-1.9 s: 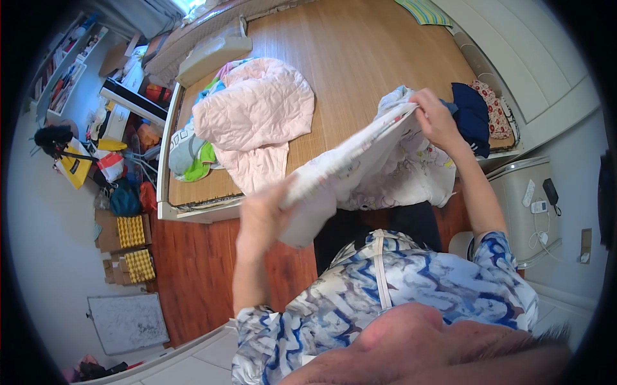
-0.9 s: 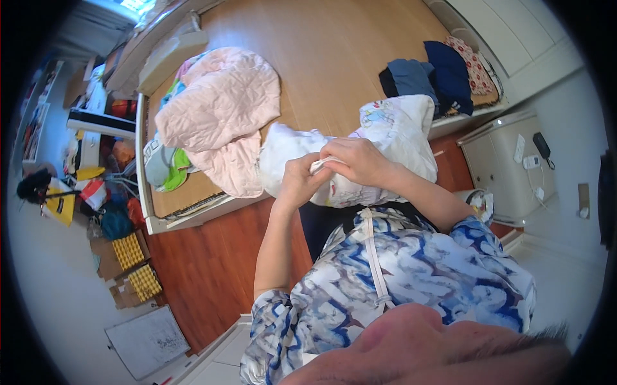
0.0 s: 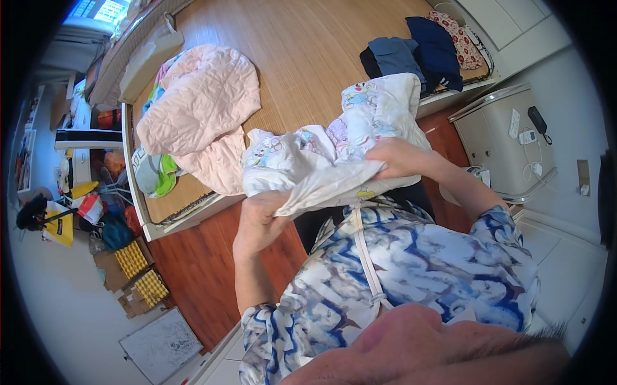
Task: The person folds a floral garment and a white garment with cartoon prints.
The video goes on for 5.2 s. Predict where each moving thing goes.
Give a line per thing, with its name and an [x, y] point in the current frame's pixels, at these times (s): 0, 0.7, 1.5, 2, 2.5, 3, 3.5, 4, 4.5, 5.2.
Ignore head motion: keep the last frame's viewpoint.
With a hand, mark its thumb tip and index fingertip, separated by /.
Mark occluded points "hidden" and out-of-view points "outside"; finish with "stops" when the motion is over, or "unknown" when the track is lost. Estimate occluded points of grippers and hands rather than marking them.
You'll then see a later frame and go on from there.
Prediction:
white cartoon-print quilted garment: [335, 159] [350, 154] [286, 91] [331, 103] [315, 123] [313, 125] [312, 123] [312, 131] [311, 129] [306, 131]
left hand: [293, 210]/[298, 195] [314, 232]/[319, 214] [150, 106]/[136, 95] [210, 170]/[209, 154] [321, 160]/[312, 144] [349, 131]/[350, 128] [350, 156]/[362, 140] [366, 176]/[370, 158] [349, 183]/[356, 169] [358, 165]/[354, 146]
right hand: [376, 177]/[372, 166] [419, 105]/[410, 96] outside [401, 109]/[406, 95] [380, 151]/[380, 143] [378, 166]/[375, 154] [385, 167]/[378, 157] [380, 153]/[386, 138] [385, 127]/[378, 114] [350, 145]/[333, 111]

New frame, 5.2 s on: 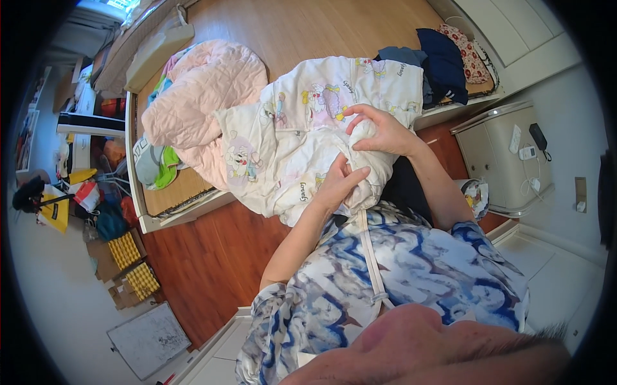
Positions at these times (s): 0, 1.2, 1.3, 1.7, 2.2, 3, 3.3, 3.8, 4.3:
white cartoon-print quilted garment: [316, 133] [351, 131] [354, 133] [345, 130] [339, 125] [330, 102] [346, 127] [341, 139] [338, 145]
left hand: [364, 169]/[361, 151] [333, 191]/[329, 169] [324, 197]/[320, 179] [278, 201]/[275, 191] [248, 199]/[244, 186] [137, 184]/[114, 190] [240, 211]/[237, 199] [236, 216]/[231, 209] [300, 175]/[302, 173]
right hand: [359, 149]/[344, 115] [524, 120]/[529, 109] [550, 126]/[554, 117] [491, 85]/[494, 74] [503, 110]/[506, 105] [568, 107]/[564, 87] [544, 108]/[536, 98] [534, 99]/[530, 92] [443, 71]/[432, 60]

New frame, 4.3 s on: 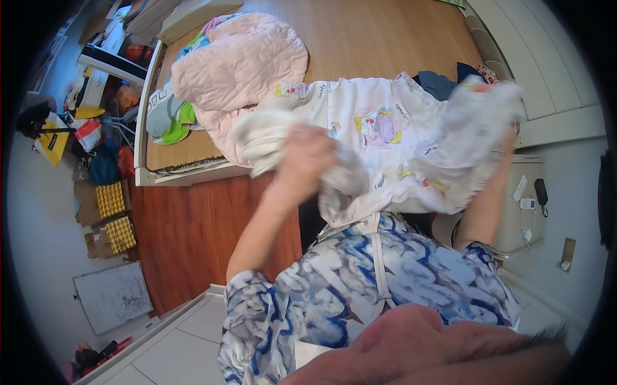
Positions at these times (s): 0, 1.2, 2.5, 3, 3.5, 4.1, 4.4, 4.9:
white cartoon-print quilted garment: [376, 144] [348, 143] [350, 143] [352, 140] [353, 140] [247, 88] [232, 116] [264, 136]
left hand: [329, 163]/[332, 161] [291, 169]/[298, 174] [324, 175]/[328, 166] [344, 190]/[333, 164] [303, 155]/[297, 138] [149, 62]/[148, 37] [76, 127]/[77, 91] [84, 86]/[102, 63]
right hand: [485, 109]/[478, 97] [365, 185]/[362, 175] [350, 187]/[341, 174] [343, 179]/[338, 165] [359, 155]/[352, 124] [341, 156]/[346, 131] [321, 172]/[344, 136] [411, 113]/[409, 106]

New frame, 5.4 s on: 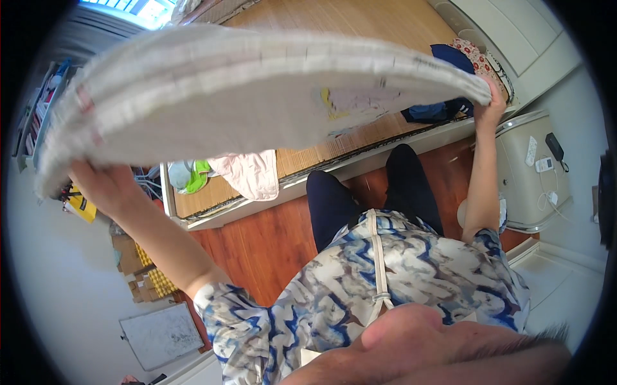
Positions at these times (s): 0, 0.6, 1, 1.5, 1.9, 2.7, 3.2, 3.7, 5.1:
white cartoon-print quilted garment: [260, 91] [356, 164] [358, 168] [365, 170] [368, 175] [371, 179] [359, 177] [313, 91] [364, 128]
left hand: [67, 155]/[71, 130] [278, 241]/[278, 226] [314, 266]/[322, 252] [321, 280]/[327, 264] [319, 280]/[326, 264] [247, 235]/[243, 221] [251, 235]/[247, 220] [178, 113]/[178, 106] [294, 186]/[294, 179]
right hand: [479, 86]/[478, 76] [431, 148]/[420, 139] [344, 121]/[326, 117] [344, 124]/[344, 123] [370, 104]/[368, 103] [455, 206]/[452, 194] [444, 200]/[443, 183] [461, 18]/[451, 5] [462, 118]/[463, 113]

